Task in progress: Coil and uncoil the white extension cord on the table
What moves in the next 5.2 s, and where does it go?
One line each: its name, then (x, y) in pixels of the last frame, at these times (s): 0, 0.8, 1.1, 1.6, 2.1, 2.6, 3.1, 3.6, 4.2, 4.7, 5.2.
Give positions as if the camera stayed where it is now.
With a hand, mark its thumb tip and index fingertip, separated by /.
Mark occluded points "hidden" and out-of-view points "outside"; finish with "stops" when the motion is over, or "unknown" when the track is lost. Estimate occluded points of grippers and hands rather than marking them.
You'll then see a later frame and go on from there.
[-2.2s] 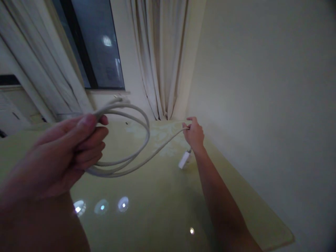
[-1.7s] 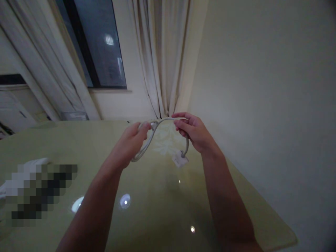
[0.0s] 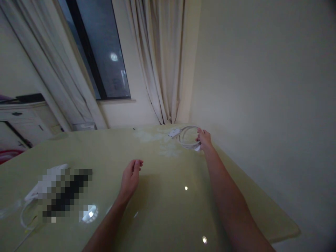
white extension cord: (188, 137) (201, 149) (201, 149) (201, 149) (196, 145) (184, 158) (161, 182) (153, 176) (152, 169) (148, 167) (149, 170)
left hand: (139, 162)/(142, 164) (145, 165)/(147, 169) (138, 167)/(135, 180) (137, 167)/(133, 181) (143, 166)/(140, 180) (148, 168)/(145, 180) (147, 168)/(143, 161) (164, 185)/(165, 179) (151, 171)/(153, 171) (139, 164)/(138, 163) (145, 171)/(148, 171)
right hand: (198, 128)/(198, 132) (179, 141)/(181, 146) (179, 158)/(184, 166) (187, 150)/(190, 154) (204, 147)/(210, 144) unknown

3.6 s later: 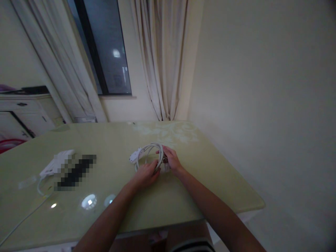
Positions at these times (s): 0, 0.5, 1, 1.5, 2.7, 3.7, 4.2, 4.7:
white extension cord: (150, 157) (150, 151) (146, 149) (147, 151) (154, 169) (148, 158) (150, 157) (154, 157)
left hand: (160, 170)/(160, 166) (149, 157)/(150, 158) (138, 150)/(137, 149) (143, 157)/(146, 157) (145, 157)/(143, 157) (149, 155)/(147, 149) (142, 157)/(148, 146) (148, 156)/(147, 153)
right hand: (163, 146)/(158, 148) (161, 153)/(159, 147) (159, 154)/(157, 149) (160, 153)/(160, 155) (158, 153)/(154, 154) (165, 148)/(166, 153) (177, 143)/(172, 143) (206, 136)/(201, 141)

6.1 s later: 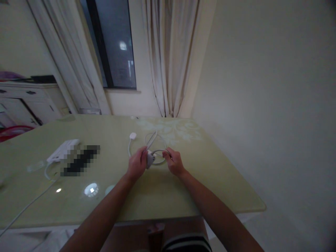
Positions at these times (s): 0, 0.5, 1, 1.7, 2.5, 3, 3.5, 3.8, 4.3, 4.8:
white extension cord: (151, 149) (153, 148) (154, 148) (159, 147) (159, 140) (162, 143) (162, 157) (161, 153) (156, 146) (148, 140)
left hand: (146, 152)/(147, 148) (160, 165)/(164, 160) (163, 167)/(169, 162) (164, 168)/(171, 163) (134, 145)/(136, 146) (91, 119)/(96, 116) (100, 124)/(102, 121) (108, 146)/(107, 142) (125, 161)/(125, 164) (139, 147)/(140, 155)
right hand: (163, 151)/(165, 158) (172, 141)/(165, 142) (166, 152)/(164, 141) (174, 143)/(173, 143) (225, 140)/(219, 144) (223, 131)/(243, 128) (255, 87)/(252, 75) (210, 109)/(214, 110) (191, 82)/(188, 84) (177, 126)/(176, 125)

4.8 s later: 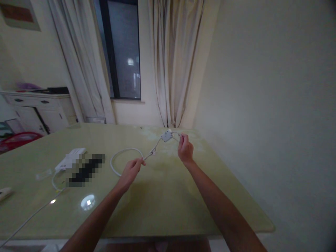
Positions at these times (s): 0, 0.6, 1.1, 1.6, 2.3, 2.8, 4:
white extension cord: (152, 150) (159, 155) (156, 158) (154, 155) (155, 156) (156, 159) (148, 156)
left hand: (144, 157)/(144, 165) (157, 154)/(159, 158) (159, 155)/(165, 157) (159, 157)/(158, 154) (168, 169)/(163, 164) (164, 168)/(164, 159) (151, 156)/(150, 154)
right hand: (181, 137)/(179, 136) (172, 155)/(172, 153) (168, 162)/(169, 165) (169, 159)/(166, 160) (168, 158)/(165, 165) (168, 158)/(166, 166) (161, 163)/(161, 163)

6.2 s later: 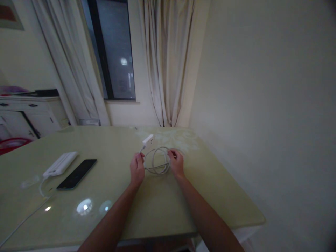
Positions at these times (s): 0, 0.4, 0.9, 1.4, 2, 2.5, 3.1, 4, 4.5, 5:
white extension cord: (157, 158) (158, 161) (162, 161) (162, 161) (161, 161) (162, 162) (147, 156) (148, 160) stops
left hand: (140, 154)/(144, 158) (147, 158)/(150, 161) (158, 166)/(161, 164) (161, 163)/(160, 173) (152, 158)/(158, 166) (159, 163)/(155, 153) (130, 151)/(129, 153) (123, 152)/(126, 154) (118, 149)/(118, 153) (125, 152)/(122, 153)
right hand: (170, 150)/(169, 153) (165, 155)/(162, 155) (162, 162)/(158, 155) (161, 159)/(152, 159) (158, 164)/(150, 159) (163, 154)/(157, 165) (164, 158)/(163, 155) (159, 164)/(160, 155) (169, 152)/(170, 156) (170, 158)/(173, 152)

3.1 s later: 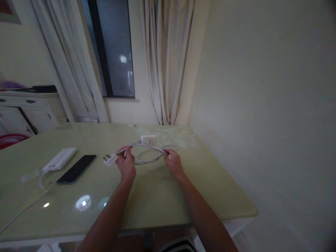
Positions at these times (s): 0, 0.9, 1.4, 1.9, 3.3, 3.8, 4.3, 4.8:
white extension cord: (146, 152) (147, 155) (149, 152) (149, 154) (151, 160) (154, 159) (152, 160) (149, 161)
left hand: (130, 147)/(128, 149) (123, 148)/(125, 149) (118, 145)/(118, 148) (124, 148)/(121, 149) (145, 156)/(148, 158) (145, 154)/(149, 157) (119, 148)/(121, 152) (72, 139)/(79, 146)
right hand: (162, 155)/(162, 151) (158, 160)/(159, 151) (168, 149)/(168, 152) (168, 154)/(172, 148) (154, 161)/(156, 149) (157, 158)/(166, 144) (164, 155)/(168, 149) (167, 155)/(165, 153)

